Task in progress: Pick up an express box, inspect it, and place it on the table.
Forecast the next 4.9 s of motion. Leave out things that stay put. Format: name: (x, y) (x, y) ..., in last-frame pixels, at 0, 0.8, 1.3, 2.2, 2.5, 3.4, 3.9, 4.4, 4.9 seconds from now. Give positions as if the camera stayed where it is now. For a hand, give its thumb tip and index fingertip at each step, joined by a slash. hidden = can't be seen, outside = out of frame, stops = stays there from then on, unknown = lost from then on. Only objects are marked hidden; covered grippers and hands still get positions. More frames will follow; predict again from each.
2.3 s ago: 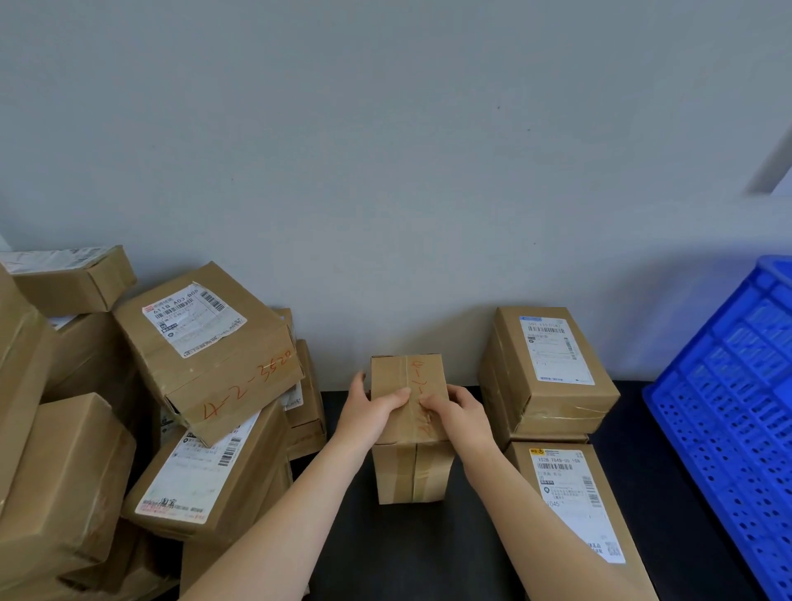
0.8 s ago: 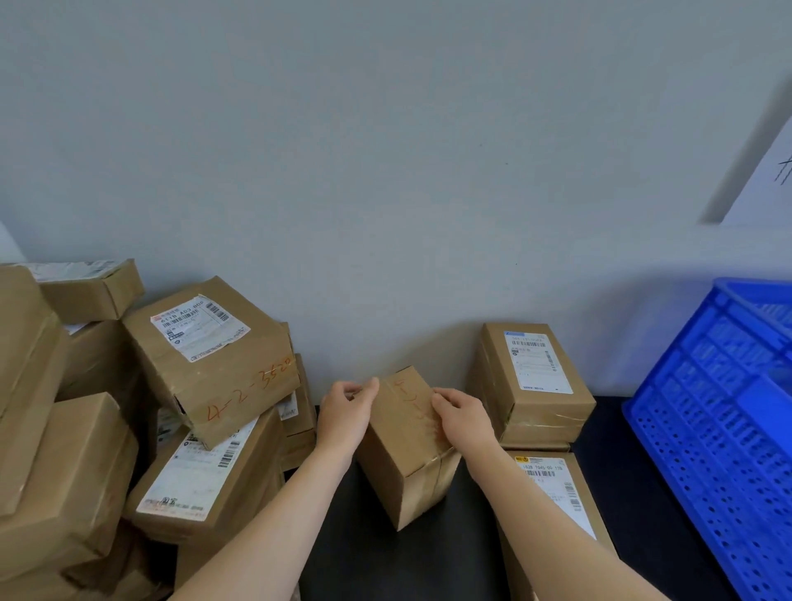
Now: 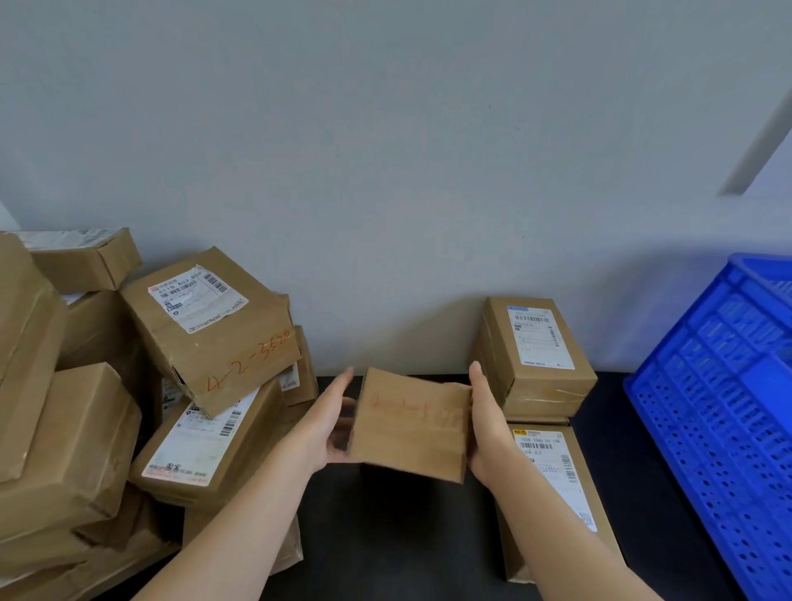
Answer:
cardboard box with yellow-logo shipping label: (412, 424) (419, 358) (529, 287) outside outside outside outside outside outside
left hand: (356, 373)/(364, 403) (392, 358)/(367, 332) (506, 278)/(455, 239) outside outside outside outside outside outside
right hand: (467, 364)/(439, 390) (443, 356)/(451, 350) (561, 304)/(561, 294) outside outside outside outside outside outside

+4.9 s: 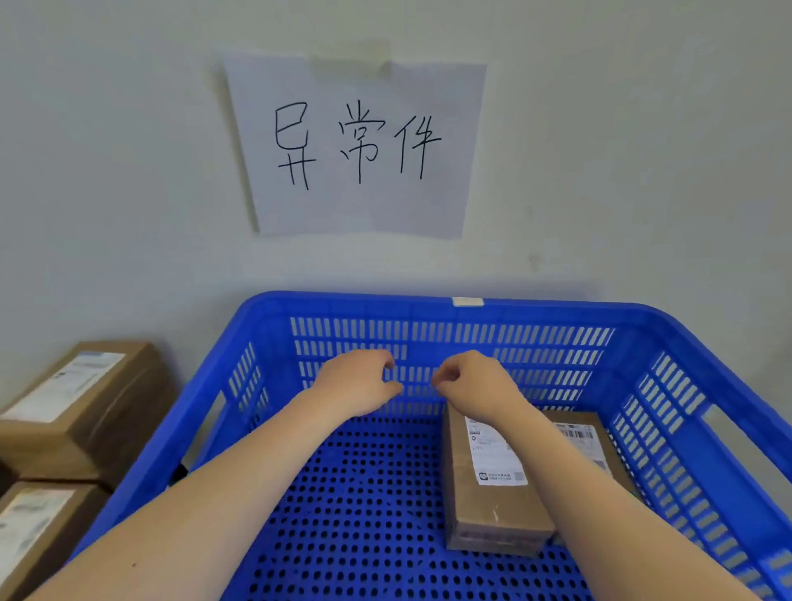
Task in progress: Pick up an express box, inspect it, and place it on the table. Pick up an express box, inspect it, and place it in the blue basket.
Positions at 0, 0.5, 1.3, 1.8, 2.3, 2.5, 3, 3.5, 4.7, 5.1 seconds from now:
left hand: (404, 377)/(393, 355) (203, 355)/(206, 324) outside outside outside outside outside outside outside outside
right hand: (442, 379)/(430, 381) (223, 349)/(205, 358) outside outside outside outside outside outside outside outside

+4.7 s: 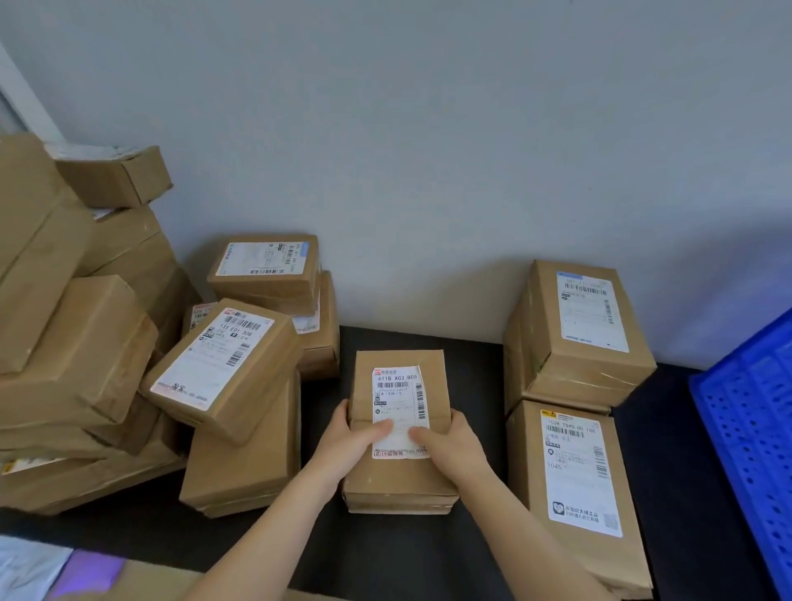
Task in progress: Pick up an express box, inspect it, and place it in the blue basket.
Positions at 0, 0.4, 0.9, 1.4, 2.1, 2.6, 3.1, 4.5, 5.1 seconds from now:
cardboard box with red-logo shipping label and red handwriting: (400, 427) (401, 428) (401, 428) (402, 428) (395, 422) (387, 409) (410, 411) (417, 411) (420, 414)
left hand: (395, 422)/(359, 398) (402, 415)/(348, 382) (400, 419)/(350, 391) (398, 419)/(350, 390) (369, 399)/(346, 393) (382, 373)/(329, 357) (392, 363)/(369, 349) (410, 374)/(395, 358) (363, 372)/(369, 360)
right hand: (412, 426)/(439, 408) (408, 420)/(440, 400) (407, 420)/(435, 401) (409, 419)/(433, 401) (409, 413)/(438, 394) (413, 399)/(424, 364) (424, 363)/(426, 362) (411, 380)/(434, 363) (421, 374)/(441, 337)

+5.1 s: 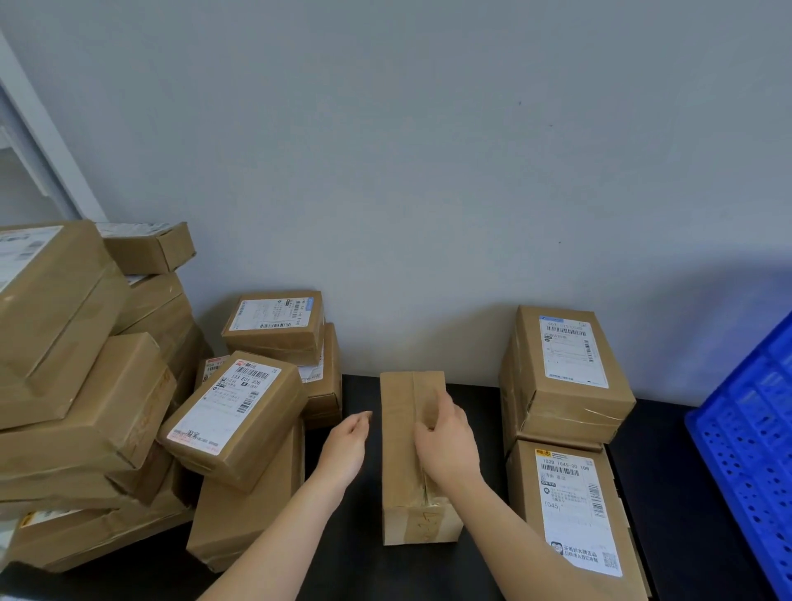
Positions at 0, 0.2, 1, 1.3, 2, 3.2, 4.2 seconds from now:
cardboard box with red-logo shipping label and red handwriting: (418, 456) (415, 457) (392, 455) (402, 460) (413, 462) (413, 459) (405, 443)
left hand: (364, 417)/(369, 405) (359, 424)/(372, 408) (366, 420)/(348, 425) (389, 429)/(363, 422) (408, 442)/(375, 425) (405, 439)/(381, 424) (363, 394)/(355, 399)
right hand: (417, 416)/(435, 380) (399, 415)/(423, 384) (399, 427)/(432, 394) (414, 439)/(449, 414) (422, 439)/(450, 418) (423, 439)/(451, 421) (436, 423)/(443, 416)

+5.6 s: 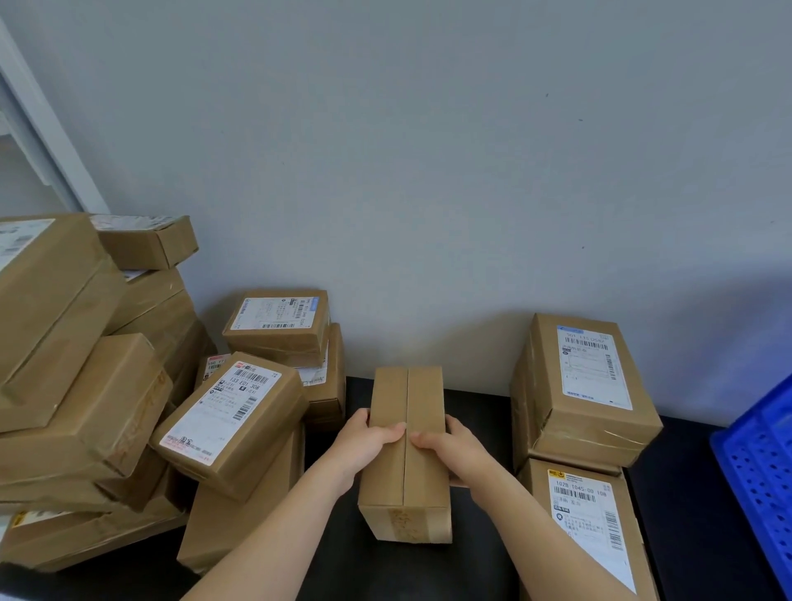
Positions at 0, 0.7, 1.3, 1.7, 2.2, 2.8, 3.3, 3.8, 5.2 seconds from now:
cardboard box with red-logo shipping label and red handwriting: (407, 452) (413, 452) (412, 453) (411, 444) (414, 431) (415, 433) (414, 432) (415, 432) (418, 427)
left hand: (406, 425)/(386, 413) (411, 424)/(394, 419) (409, 425)/(396, 421) (411, 416)/(394, 413) (364, 364)/(386, 397) (408, 384)/(387, 387) (409, 393)/(390, 396) (411, 393)/(390, 396) (396, 489)/(389, 455)
right hand: (406, 434)/(427, 416) (417, 438)/(432, 420) (417, 439)/(433, 422) (415, 419)/(430, 412) (458, 362)/(459, 378) (435, 393)/(455, 397) (432, 396)/(451, 391) (432, 395)/(449, 391) (437, 499)/(451, 457)

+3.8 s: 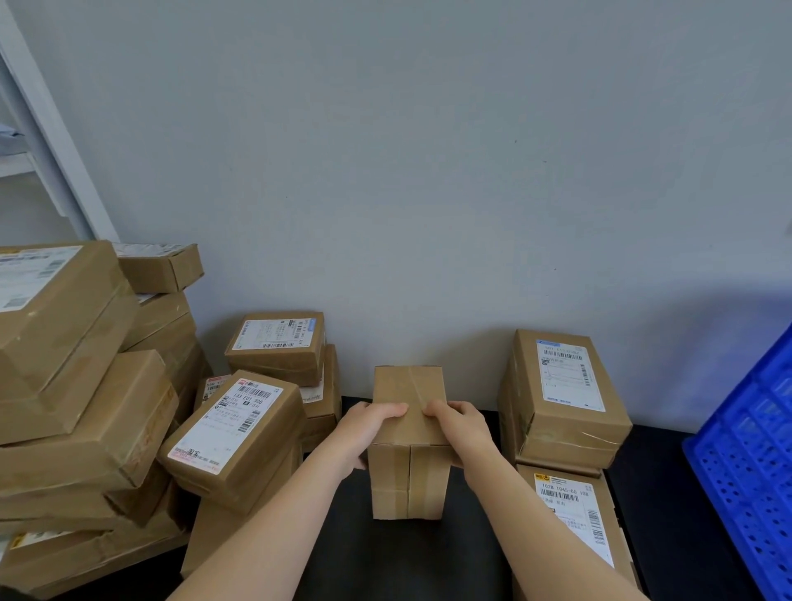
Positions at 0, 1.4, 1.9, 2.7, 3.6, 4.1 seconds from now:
left hand: (406, 402)/(386, 407) (393, 498)/(385, 467) (397, 465)/(389, 449) (395, 405)/(392, 419) (403, 385)/(391, 398) (406, 390)/(389, 397)
right hand: (425, 404)/(440, 401) (432, 506)/(444, 467) (420, 533)/(437, 448) (420, 439)/(438, 403) (417, 393)/(427, 391) (419, 394)/(428, 390)

